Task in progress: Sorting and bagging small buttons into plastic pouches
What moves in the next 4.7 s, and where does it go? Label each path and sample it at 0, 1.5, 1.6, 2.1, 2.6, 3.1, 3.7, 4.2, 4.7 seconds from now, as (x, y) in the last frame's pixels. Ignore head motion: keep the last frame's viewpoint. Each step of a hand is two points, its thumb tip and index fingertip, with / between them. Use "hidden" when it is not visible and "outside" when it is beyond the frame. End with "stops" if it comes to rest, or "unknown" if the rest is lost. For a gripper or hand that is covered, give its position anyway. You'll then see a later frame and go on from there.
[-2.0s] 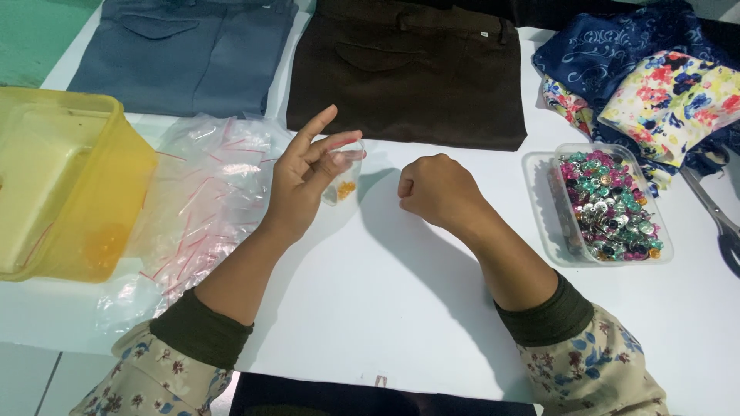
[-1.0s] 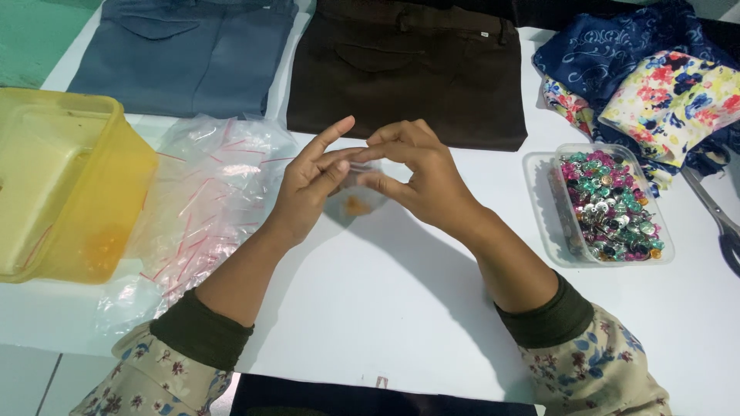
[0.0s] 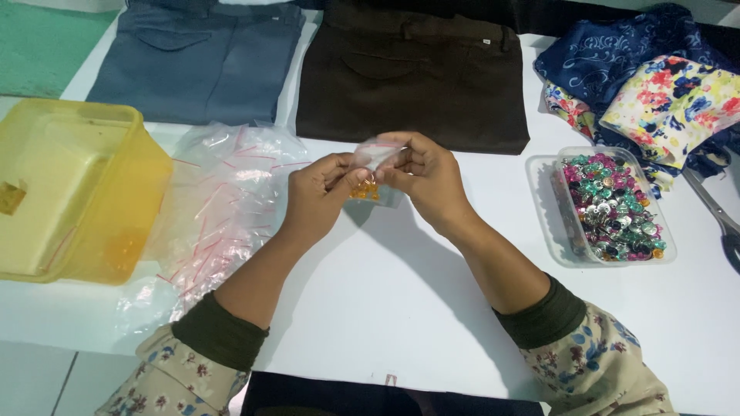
small clear pouch of orange buttons: (372, 172) outside (34, 237) (45, 251) (57, 238) (57, 238) hidden hidden hidden
left hand: (364, 170)/(365, 163) outside outside (40, 253)/(42, 234) outside (342, 190)/(358, 177) (578, 178)/(596, 155) (587, 193)/(593, 179) (588, 187)/(610, 161)
right hand: (377, 176)/(382, 140) (15, 204)/outside (43, 220)/(17, 191) (67, 247)/(78, 237) (43, 163)/(29, 147) (419, 199)/(420, 187) (646, 178)/(638, 163) (613, 186)/(613, 178) (618, 177)/(623, 169)

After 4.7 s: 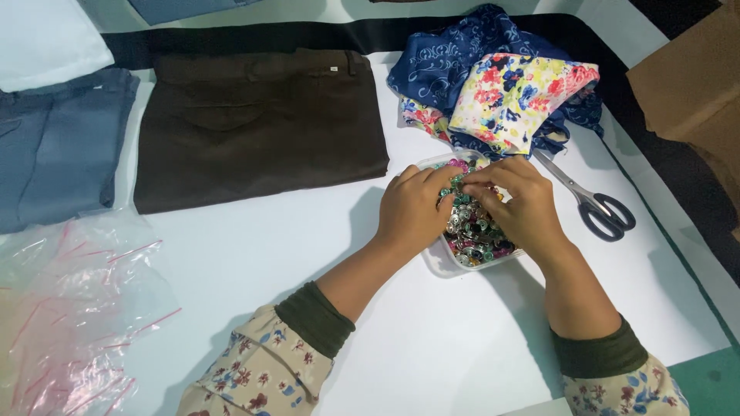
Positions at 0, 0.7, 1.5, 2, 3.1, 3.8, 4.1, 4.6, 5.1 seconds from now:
teal translucent button: hidden hidden (456, 189) (444, 193) (269, 233) stops
teal translucent button: hidden hidden (463, 194) (467, 181) (281, 230) stops
left hand: (447, 199)/(456, 172) (448, 190)/(465, 169) (448, 193)/(464, 171) (436, 196)/(452, 175) (268, 242)/(268, 211) (265, 236)/(264, 204) (302, 223)/(298, 188) (421, 179)/(426, 172) (425, 176)/(428, 170)
right hand: (464, 187)/(464, 180) (466, 193)/(465, 186) (465, 201)/(464, 190) (465, 183)/(470, 175) (285, 234)/(285, 230) (287, 230)/(287, 225) (308, 193)/(306, 184) (449, 159)/(447, 152) (446, 173)/(445, 165)

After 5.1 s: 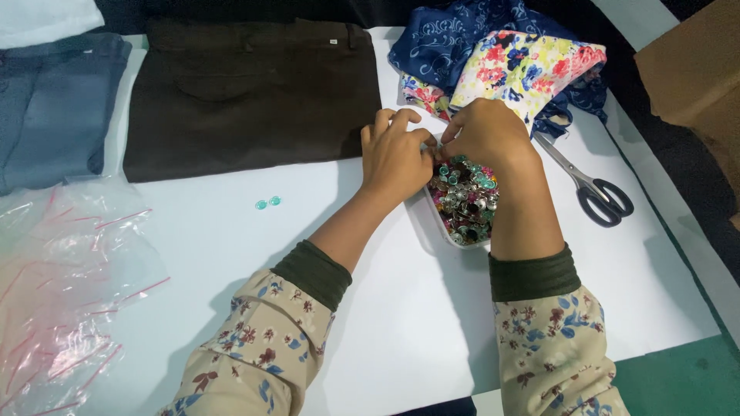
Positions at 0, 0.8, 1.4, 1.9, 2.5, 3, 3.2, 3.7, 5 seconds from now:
teal translucent button: hidden (429, 151) (423, 153) (419, 152) (421, 154) (420, 151) (419, 150) (417, 146) (265, 214)
left hand: (424, 154)/(427, 148) (437, 157)/(436, 149) (438, 151)/(430, 150) (431, 152)/(426, 151) (431, 157)/(428, 155) (435, 156)/(430, 152) (435, 156)/(431, 152) (416, 158)/(410, 148) (253, 223)/(254, 213)
right hand: (445, 151)/(445, 143) (457, 141)/(452, 135) (454, 136)/(452, 135) (452, 139)/(454, 138) (452, 144)/(452, 140) (450, 162)/(454, 154) (451, 162)/(455, 152) (435, 132)/(429, 128) (281, 216)/(274, 211)

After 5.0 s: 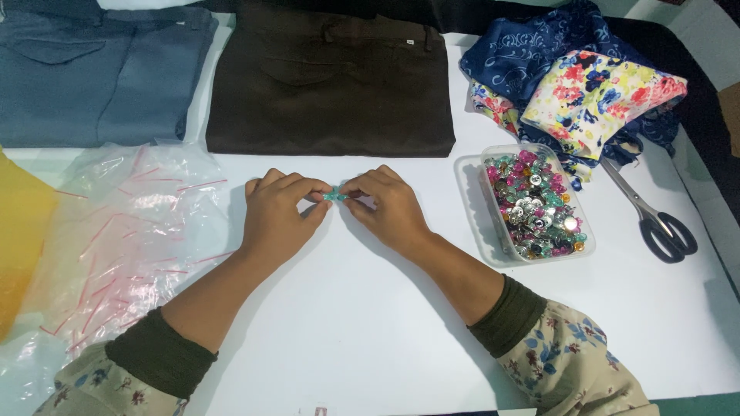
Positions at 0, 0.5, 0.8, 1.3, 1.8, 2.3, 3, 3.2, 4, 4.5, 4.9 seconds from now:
left hand: (322, 202)/(325, 193) (322, 205)/(324, 184) (323, 204)/(325, 183) (323, 204)/(328, 176) (438, 208)/(451, 189) (520, 186)/(515, 180) (511, 185)/(500, 182) (509, 184)/(501, 183) (512, 187)/(502, 183) (518, 176)/(506, 175) (439, 166)/(444, 156)
right hand: (348, 200)/(344, 193) (351, 202)/(347, 196) (352, 203)/(348, 198) (350, 201)/(347, 195) (515, 152)/(517, 135) (535, 179)/(538, 167) (527, 188)/(533, 174) (526, 189)/(535, 173) (521, 185)/(533, 170) (527, 177)/(541, 170) (469, 181)/(482, 168)

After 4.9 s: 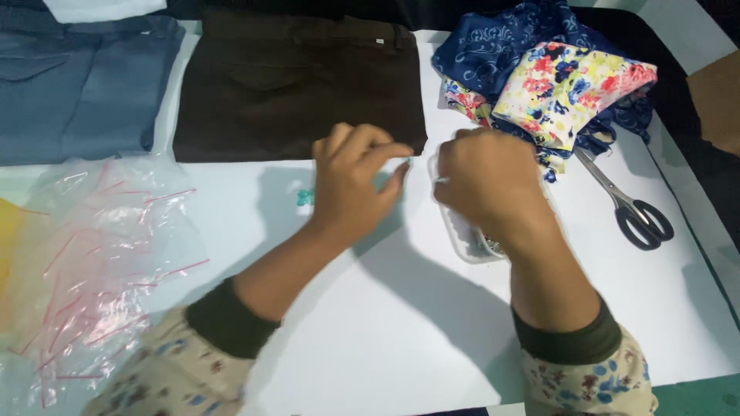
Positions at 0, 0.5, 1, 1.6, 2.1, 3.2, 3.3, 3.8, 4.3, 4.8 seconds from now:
teal translucent button: (410, 158) (290, 214) (300, 216) stops
teal translucent button: hidden (326, 212) (312, 213) stops
left hand: (401, 170)/(404, 161) (282, 222)/(286, 213) (291, 223)/(293, 215) (292, 224)/(293, 199) (293, 220)/(293, 194) (293, 219)/(294, 193) (293, 219)/(294, 192) (307, 224)/(318, 201) (465, 189)/(473, 174) (496, 160)/(499, 155)
right hand: (436, 183)/(449, 170) (331, 218)/(332, 209) (319, 217)/(320, 209) (321, 217)/(321, 210) (320, 218)/(324, 204) (320, 218)/(322, 204) (321, 219)/(322, 205) (342, 221)/(344, 206) (527, 133)/(525, 121) (531, 177)/(528, 167)

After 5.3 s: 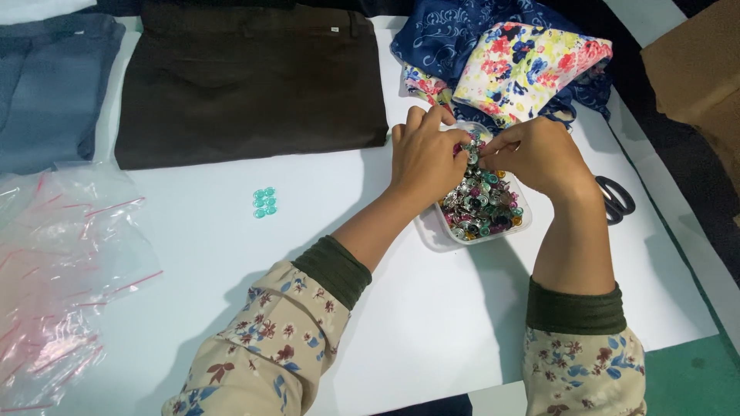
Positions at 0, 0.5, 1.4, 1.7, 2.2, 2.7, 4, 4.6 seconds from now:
teal translucent button: hidden hidden hidden hidden (430, 152) (259, 224) (260, 230) (244, 231)
teal translucent button: hidden hidden hidden hidden (470, 127) (283, 225) (271, 227) (255, 228)
left hand: (461, 154)/(463, 145) (462, 155)/(463, 149) (463, 155)/(461, 152) (461, 157)/(459, 154) (429, 159)/(420, 152) (258, 232)/(257, 223) (256, 235)/(254, 230) (106, 241)/(101, 209)
right hand: (487, 166)/(488, 154) (489, 166)/(486, 155) (484, 161)/(482, 147) (486, 160)/(482, 148) (471, 133)/(477, 123) (293, 226)/(289, 220) (285, 233)/(284, 230) (152, 294)/(146, 277)

